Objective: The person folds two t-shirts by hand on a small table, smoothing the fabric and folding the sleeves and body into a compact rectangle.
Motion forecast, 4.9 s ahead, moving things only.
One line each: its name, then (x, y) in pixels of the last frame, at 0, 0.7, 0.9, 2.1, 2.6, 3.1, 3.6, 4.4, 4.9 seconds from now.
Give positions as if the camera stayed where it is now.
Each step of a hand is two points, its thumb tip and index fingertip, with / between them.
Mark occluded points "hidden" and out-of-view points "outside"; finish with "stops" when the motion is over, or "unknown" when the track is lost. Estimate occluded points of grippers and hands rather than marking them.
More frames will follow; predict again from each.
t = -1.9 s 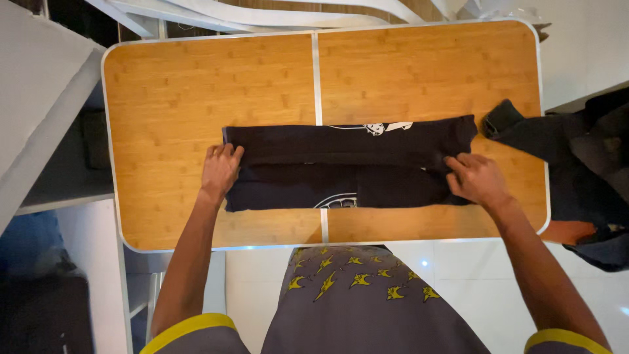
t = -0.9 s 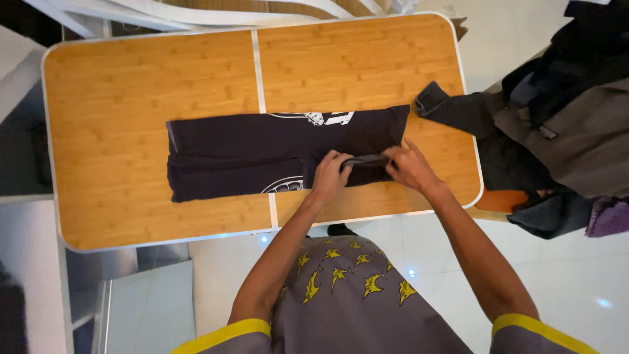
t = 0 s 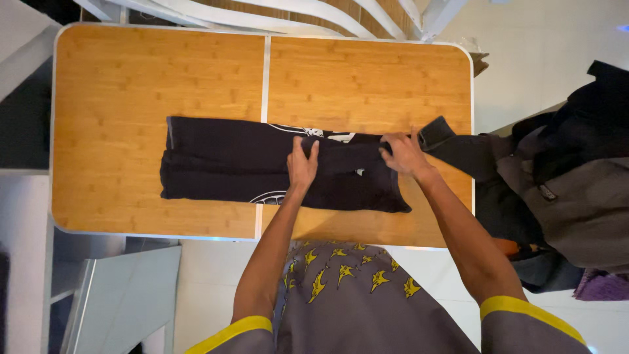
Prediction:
black t-shirt with white skull print: (285, 164) (290, 164) (290, 165) (285, 167) (271, 170) (279, 163) (276, 164) (289, 164) (310, 161)
left hand: (317, 142)/(305, 140) (307, 142)/(285, 128) (311, 160)/(289, 138) (276, 181)/(267, 163) (182, 174)/(161, 170) (180, 170)/(173, 172) (181, 175)/(170, 172) (192, 159)/(184, 155) (224, 154)/(213, 135)
right hand: (382, 152)/(383, 142) (382, 139)/(388, 130) (382, 140)/(387, 130) (306, 170)/(306, 155) (236, 159)/(227, 147) (185, 144)/(167, 136) (173, 130)/(165, 116) (219, 154)/(231, 135) (260, 130)/(251, 123)

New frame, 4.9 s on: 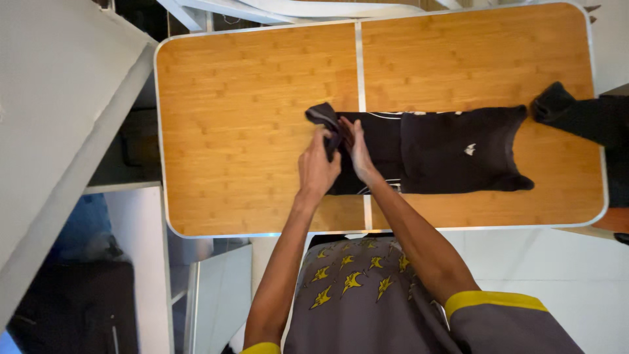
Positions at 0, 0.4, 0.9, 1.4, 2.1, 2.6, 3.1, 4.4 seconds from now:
black t-shirt with white skull print: (423, 152) (424, 154) (423, 155) (424, 156) (423, 158) (419, 156) (426, 159) (456, 154)
left hand: (336, 152)/(327, 133) (382, 167)/(374, 136) (401, 187)/(385, 161) (392, 197)/(392, 184) (369, 194)/(357, 166) (344, 167)/(324, 148) (356, 158)/(342, 143) (448, 188)/(454, 173)
right hand: (359, 124)/(342, 118) (371, 123)/(380, 118) (379, 133)/(387, 120) (389, 136)/(395, 130) (363, 155)/(368, 130) (364, 162)/(380, 138) (375, 158)/(388, 142) (451, 133)/(453, 125)

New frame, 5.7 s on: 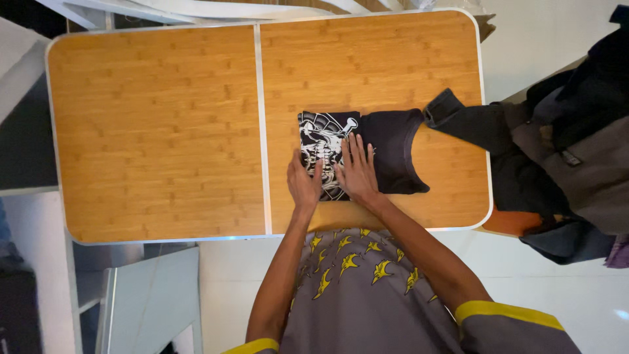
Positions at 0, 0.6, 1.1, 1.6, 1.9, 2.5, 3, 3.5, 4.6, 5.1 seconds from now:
black t-shirt with white skull print: (359, 154) (319, 154) (301, 153) (321, 157) (327, 158) (322, 154) (326, 158) (330, 159) (335, 160) (337, 163)
left hand: (319, 161)/(296, 150) (287, 156)/(268, 142) (292, 161)/(272, 135) (344, 181)/(334, 155) (354, 197)/(346, 161) (315, 204)/(340, 179) (299, 171)/(293, 172) (296, 161)/(281, 153) (300, 174)/(293, 173) (317, 167)/(307, 144)
right hand: (335, 165)/(345, 139) (301, 155)/(310, 136) (307, 132)/(290, 132) (339, 139)/(337, 139) (350, 140)/(355, 134) (348, 142)/(356, 123) (368, 152)/(371, 151) (362, 147)/(374, 135) (372, 167)/(379, 170) (355, 160)/(363, 136)

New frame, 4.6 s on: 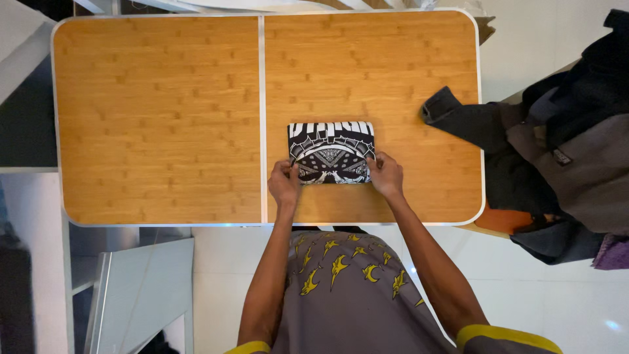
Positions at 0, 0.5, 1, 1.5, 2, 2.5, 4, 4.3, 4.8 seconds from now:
black t-shirt with white skull print: (331, 152) (332, 153) (327, 158) (329, 159) (289, 150) (164, 118) (79, 99) (82, 101) (84, 84)
left hand: (296, 165)/(289, 163) (313, 157)/(304, 134) (316, 164)/(297, 146) (303, 156)/(287, 154) (261, 157)/(260, 150) (141, 142)/(143, 135) (88, 122)/(54, 119) (91, 125)/(54, 119) (134, 138)/(106, 121)
right hand: (368, 160)/(374, 164) (350, 152)/(360, 128) (348, 156)/(365, 135) (352, 145)/(363, 147) (306, 131)/(312, 125) (148, 87)/(154, 79) (55, 109)/(45, 88) (56, 98)/(51, 64) (149, 108)/(152, 81)

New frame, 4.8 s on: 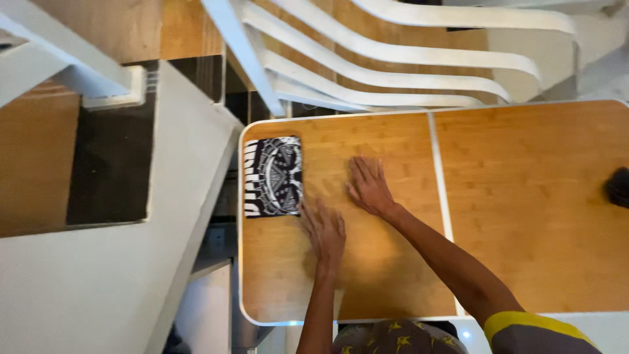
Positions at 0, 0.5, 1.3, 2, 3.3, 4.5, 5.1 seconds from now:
plain grey t-shirt: outside outside outside outside outside outside (457, 193)
left hand: (339, 213)/(317, 197) (431, 229)/(413, 210) (617, 268)/(603, 240) outside outside (490, 161)/(525, 138) (429, 278)/(422, 244)
right hand: (348, 185)/(353, 161) (451, 217)/(461, 194) outside outside outside outside (594, 246)/(607, 247)

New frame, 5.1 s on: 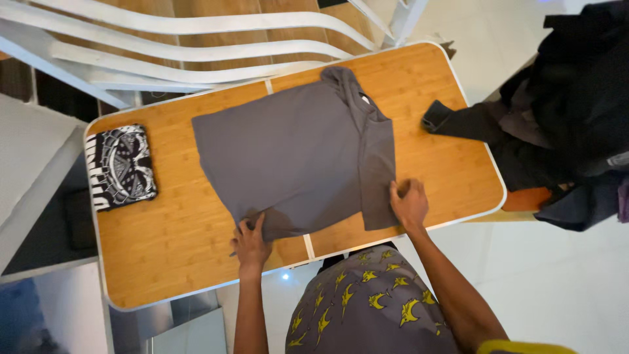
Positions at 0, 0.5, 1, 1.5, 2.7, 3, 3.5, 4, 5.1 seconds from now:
plain grey t-shirt: (295, 162) (299, 160) (311, 160) (319, 163) (319, 156) (322, 161) (320, 155) stops
left hand: (273, 242)/(262, 214) (329, 210)/(306, 179) (330, 218)/(307, 177) (396, 199)/(388, 185) (335, 152)/(319, 129) (325, 126)/(312, 105) (318, 133)/(302, 105) (317, 136)/(303, 104) (321, 156)/(290, 135)
right hand: (394, 184)/(405, 182) (369, 163)/(381, 155) (426, 154)/(433, 148) (375, 104)/(384, 91) (378, 69)/(388, 55) (370, 76)/(374, 72) (385, 58)/(393, 65) (377, 64)/(372, 70) (377, 136)/(385, 112)

